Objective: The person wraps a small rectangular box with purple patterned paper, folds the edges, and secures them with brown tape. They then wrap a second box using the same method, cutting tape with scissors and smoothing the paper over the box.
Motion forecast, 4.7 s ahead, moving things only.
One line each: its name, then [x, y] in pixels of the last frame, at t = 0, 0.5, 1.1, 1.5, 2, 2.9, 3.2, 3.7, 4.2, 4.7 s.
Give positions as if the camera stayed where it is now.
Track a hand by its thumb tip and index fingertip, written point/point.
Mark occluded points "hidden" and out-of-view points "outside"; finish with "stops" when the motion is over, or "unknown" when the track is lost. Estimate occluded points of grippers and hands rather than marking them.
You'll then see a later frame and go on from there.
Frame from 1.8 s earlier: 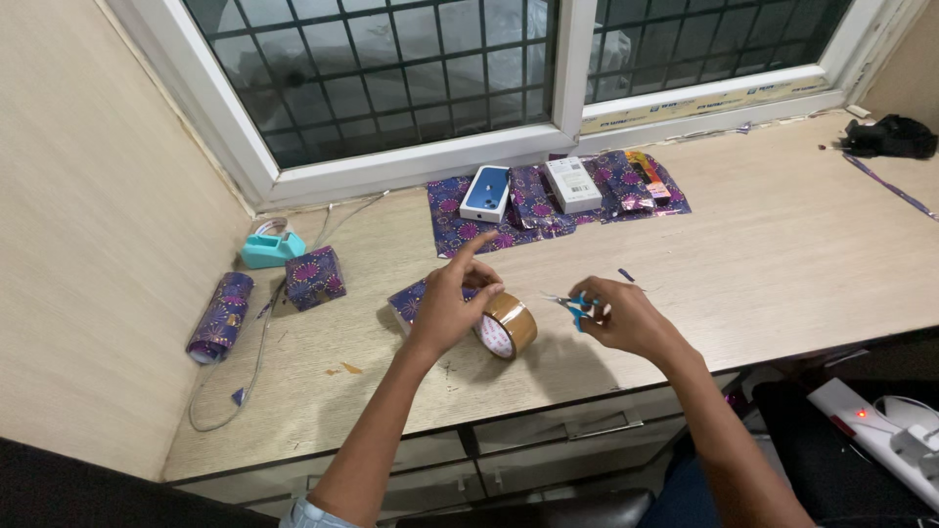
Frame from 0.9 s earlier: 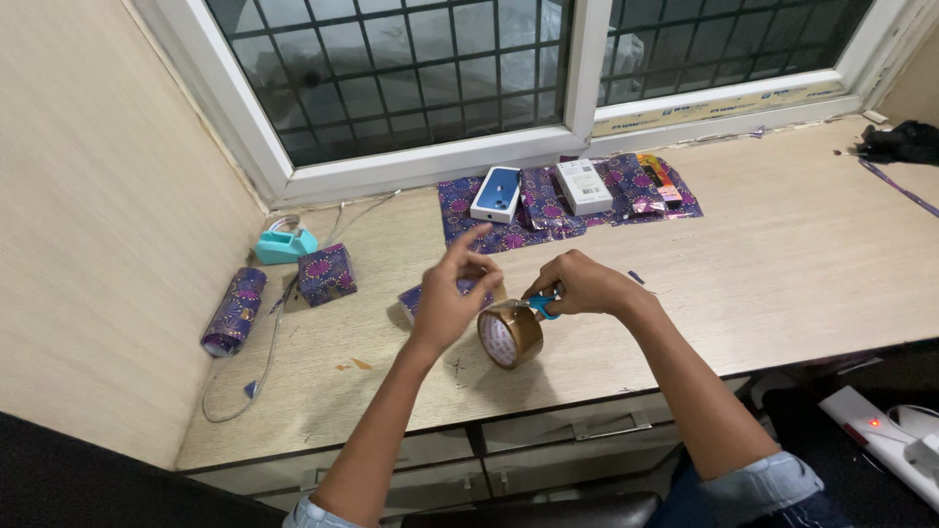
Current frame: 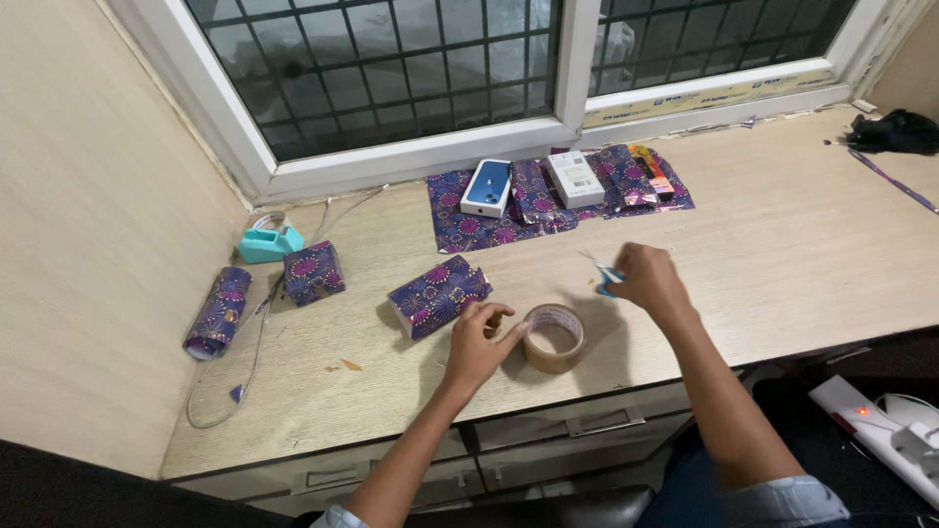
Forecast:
brown tape roll: [553, 337] [553, 337] [559, 333] [616, 279] stops
blue-handled scissors: [605, 274] [647, 298] [647, 290] stops
cut piece of brown tape: [496, 321] [505, 312] [498, 301] [502, 303] [495, 296] [496, 298] [498, 295] [497, 291] [518, 290] [517, 267]
left hand: [526, 326]/[512, 317] [504, 297]/[503, 284] [478, 306]/[478, 283] [484, 310]/[481, 283] [484, 309]/[472, 281] [481, 308]/[471, 280] [484, 309]/[470, 278] [483, 312]/[468, 275] [458, 310]/[429, 278] [459, 308]/[412, 277]
right hand: [601, 291]/[618, 272] [651, 308]/[666, 301] [577, 321]/[575, 303] [636, 266]/[653, 251] [510, 297]/[508, 291] [511, 304]/[509, 303] [510, 304]/[509, 303] [514, 300]/[513, 298] [525, 291]/[521, 290] [519, 294]/[522, 270]

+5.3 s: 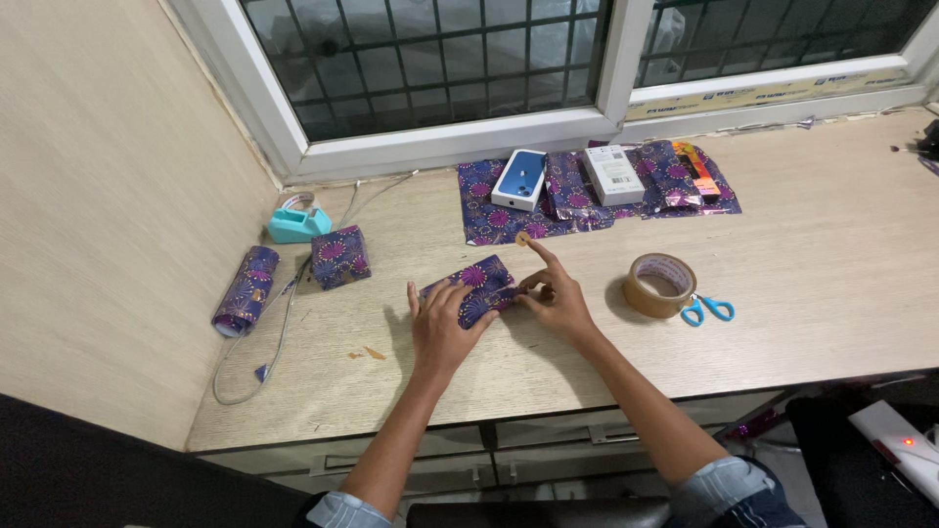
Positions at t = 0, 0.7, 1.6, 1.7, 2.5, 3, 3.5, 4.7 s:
rectangular box in purple patterned paper: [469, 292] [483, 306] [492, 309] [491, 309] [500, 317] [504, 316] stops
cut piece of brown tape: [522, 239] [532, 256] [537, 275] [537, 275] [543, 281] [543, 272] [544, 264] [521, 271]
left hand: [497, 317]/[468, 289] [464, 293]/[474, 296] [493, 338]/[486, 307] [491, 338]/[485, 306] [489, 342]/[497, 322] [504, 336]/[486, 319] [500, 323]/[494, 296] [502, 316]/[505, 277]
right hand: [517, 301]/[531, 238] [531, 318]/[538, 256] [547, 336]/[545, 274] [546, 335]/[544, 273] [542, 320]/[550, 276] [542, 309]/[553, 268] [539, 307]/[554, 266] [534, 318]/[533, 266]

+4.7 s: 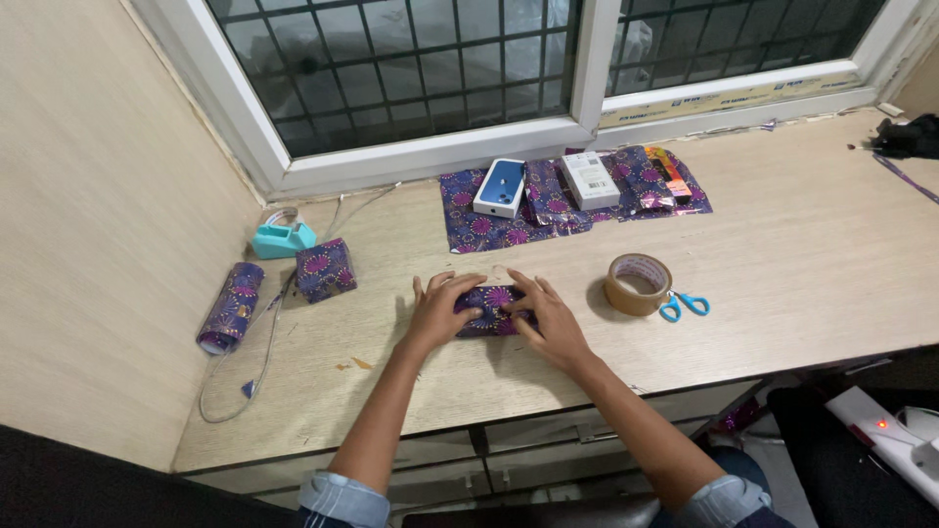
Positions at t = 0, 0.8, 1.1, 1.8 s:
rectangular box in purple patterned paper: [489, 311] [510, 313] [518, 315] [522, 319]
cut piece of brown tape: [500, 271] [520, 290] stops
left hand: [484, 316]/[486, 279] [506, 296]/[500, 292] [507, 317]/[513, 290] [513, 323]/[501, 286]
right hand: [514, 316]/[511, 265] [520, 336]/[529, 285] [519, 343]/[533, 291] [529, 298]/[539, 295]

